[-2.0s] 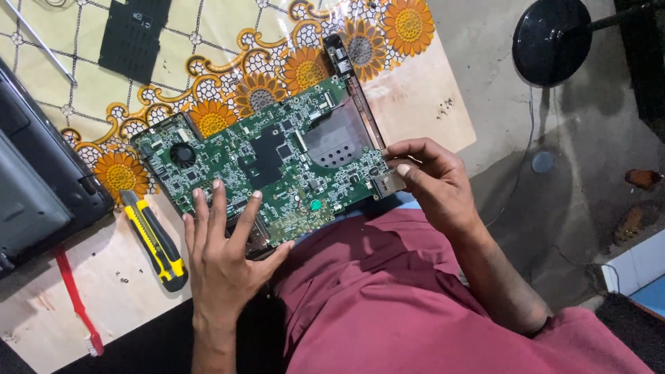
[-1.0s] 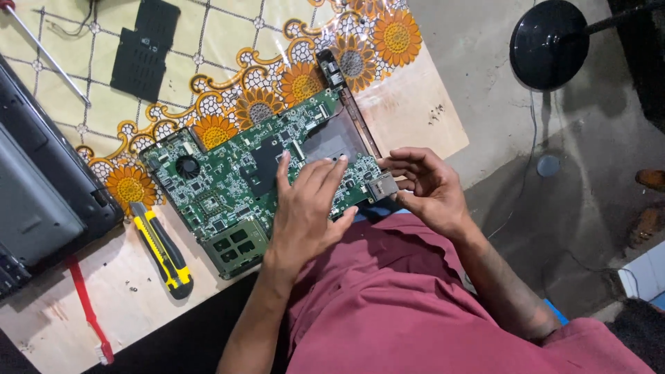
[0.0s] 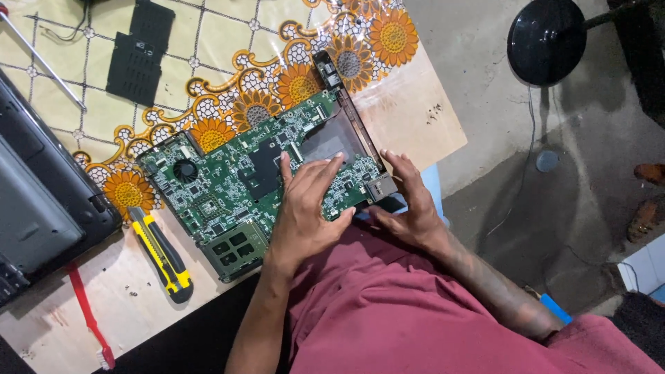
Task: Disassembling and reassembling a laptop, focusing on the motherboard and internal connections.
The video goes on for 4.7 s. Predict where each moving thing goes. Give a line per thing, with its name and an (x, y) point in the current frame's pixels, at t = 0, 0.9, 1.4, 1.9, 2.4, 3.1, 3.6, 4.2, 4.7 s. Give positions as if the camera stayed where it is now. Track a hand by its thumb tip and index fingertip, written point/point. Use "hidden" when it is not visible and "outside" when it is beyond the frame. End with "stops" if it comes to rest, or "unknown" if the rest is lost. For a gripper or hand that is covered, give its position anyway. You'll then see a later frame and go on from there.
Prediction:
small green wired circuit board: hidden (370, 215) (367, 230) (352, 242) (353, 233) hidden hidden hidden hidden
left hand: (352, 210)/(340, 157) (350, 211)/(342, 160) (338, 201)/(342, 165) (320, 196)/(344, 167) (316, 196)/(346, 165) (318, 191)/(346, 165) (321, 192)/(347, 166) (319, 191)/(346, 167) (325, 189)/(355, 167)
right hand: (367, 207)/(390, 148) (380, 209)/(392, 199) (386, 239)/(373, 242) (370, 244)/(359, 246) (355, 238)/(356, 231) (354, 233)/(340, 221) (358, 235)/(336, 219) (352, 231)/(345, 224) (353, 230)/(347, 221)

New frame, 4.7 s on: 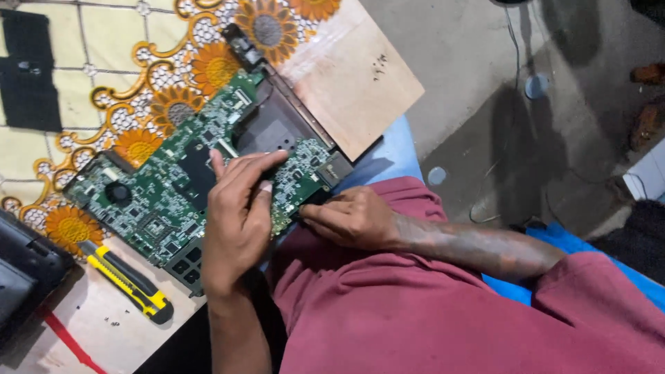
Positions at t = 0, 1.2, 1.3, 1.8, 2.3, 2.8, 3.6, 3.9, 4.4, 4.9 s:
small green wired circuit board: hidden hidden hidden (306, 218) (326, 207) (303, 187) (303, 186) (304, 185) (306, 196) (309, 197)
left hand: (260, 186)/(288, 154) (275, 180)/(287, 155) (274, 181)/(286, 156) (293, 225)/(289, 197) (296, 214)/(298, 205) (294, 213)/(288, 206) (293, 204)/(281, 197) (289, 198)/(286, 200) (292, 209)/(291, 216) (294, 215)/(292, 219)
right hand: (310, 219)/(302, 211) (306, 231)/(295, 214) (304, 226)/(296, 208) (306, 221)/(302, 198) (313, 215)/(314, 203) (306, 190)/(303, 185) (306, 185)/(289, 177) (309, 186)/(294, 170) (306, 202)/(317, 198) (317, 193)/(314, 188)

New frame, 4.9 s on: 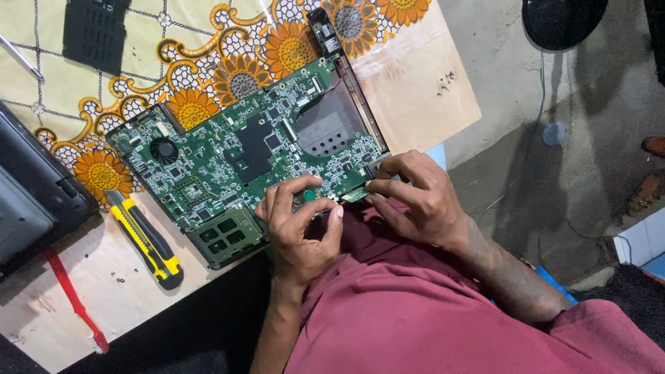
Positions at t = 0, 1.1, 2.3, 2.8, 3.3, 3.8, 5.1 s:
small green wired circuit board: (354, 194) (354, 188) (355, 181) (349, 182) (355, 176) (355, 180) (337, 226)
left hand: (338, 209)/(336, 212) (333, 202)/(331, 192) (264, 215)/(273, 207) (337, 202)/(332, 177) (346, 189)/(340, 175) (342, 195)/(337, 173) (271, 224)/(279, 212)
right hand: (367, 193)/(366, 187) (367, 182)/(370, 184) (364, 174)/(370, 176) (360, 173)/(368, 172) (364, 171)/(373, 171) (386, 174)/(394, 177) (344, 234)/(341, 235)

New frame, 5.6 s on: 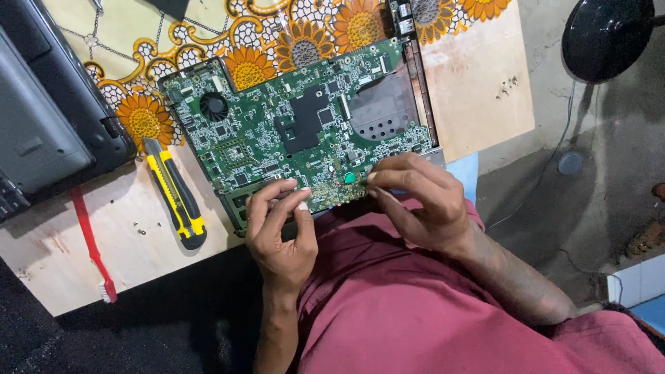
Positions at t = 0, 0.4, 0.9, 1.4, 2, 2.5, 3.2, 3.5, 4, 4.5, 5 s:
small green wired circuit board: (365, 182) (385, 164) (407, 176) (410, 167) (401, 165) (401, 165) (401, 165) (401, 165) (389, 157) stops
left hand: (296, 202)/(310, 189) (299, 201)/(311, 190) (313, 195)/(328, 185) (363, 203)/(361, 189) (379, 193)/(374, 183) (377, 184)/(374, 185) (365, 189)/(365, 185) (367, 190)/(370, 184) (370, 189)/(375, 182) (369, 188)/(370, 187) (369, 189)/(369, 187)
right hand: (370, 187)/(366, 185) (386, 156)/(389, 156) (405, 181)/(407, 173) (410, 168)/(408, 168) (398, 195)/(404, 190) (379, 202)/(381, 194) (378, 194)/(379, 194) (381, 193)/(381, 192) (376, 199)/(378, 196) (392, 191)/(386, 189) (391, 198)/(381, 194)

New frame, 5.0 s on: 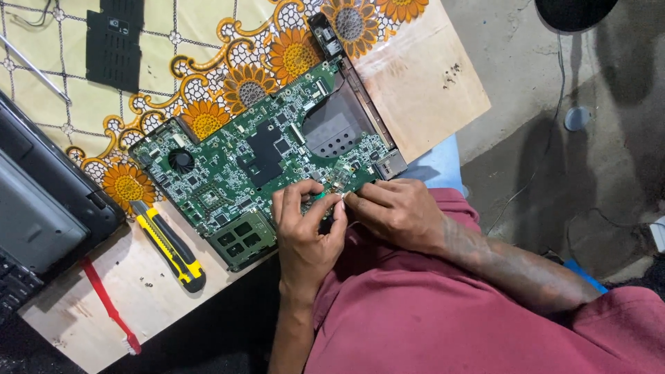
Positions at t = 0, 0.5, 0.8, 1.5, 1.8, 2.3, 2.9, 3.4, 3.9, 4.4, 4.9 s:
small green wired circuit board: (342, 172) (340, 173) (339, 174) (340, 173) (340, 172) (339, 173) (338, 170) (356, 190) (373, 209) (385, 199) (384, 212)
left hand: (337, 203)/(336, 201) (337, 203)/(337, 202) (337, 202)/(337, 202) (338, 205)/(336, 201) (336, 206)/(336, 202) (335, 206)/(335, 203) (330, 217)/(332, 200) (328, 222)/(331, 162) (371, 169)/(362, 131) (370, 167)/(366, 138) (370, 167)/(365, 139)
right hand: (355, 208)/(349, 206) (350, 198)/(350, 196) (351, 200)/(346, 196) (351, 200)/(349, 198) (352, 194)/(353, 197) (351, 197)/(359, 201) (362, 190)/(350, 175) (352, 188)/(336, 183) (381, 223)/(376, 223) (387, 205)/(379, 202) (384, 219)/(383, 215)

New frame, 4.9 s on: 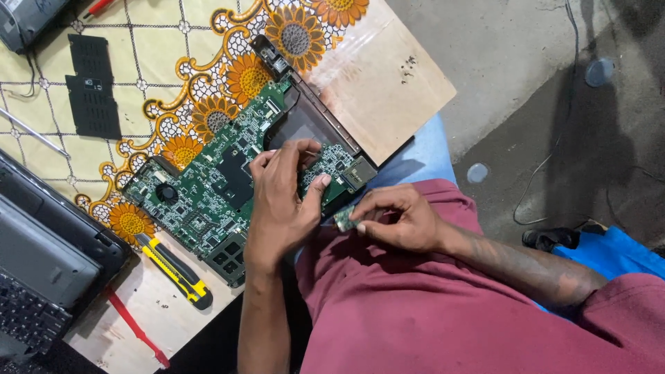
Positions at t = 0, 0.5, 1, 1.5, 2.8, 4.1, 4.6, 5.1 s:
small green wired circuit board: (345, 219) (337, 210) (335, 207) hidden hidden hidden hidden hidden
left hand: (328, 177)/(320, 150) (326, 179)/(318, 152) (325, 177)/(320, 150) (321, 174)/(322, 151) (316, 175)/(321, 157) (339, 208)/(315, 171) (340, 213)/(316, 175) (338, 205)/(319, 172)
right hand: (355, 223)/(354, 220) (352, 215)/(346, 212) (350, 210)/(342, 206) (341, 203)/(338, 203) (360, 207)/(354, 199) (367, 156)/(350, 143) (370, 159)/(357, 140) (379, 173)/(370, 141)

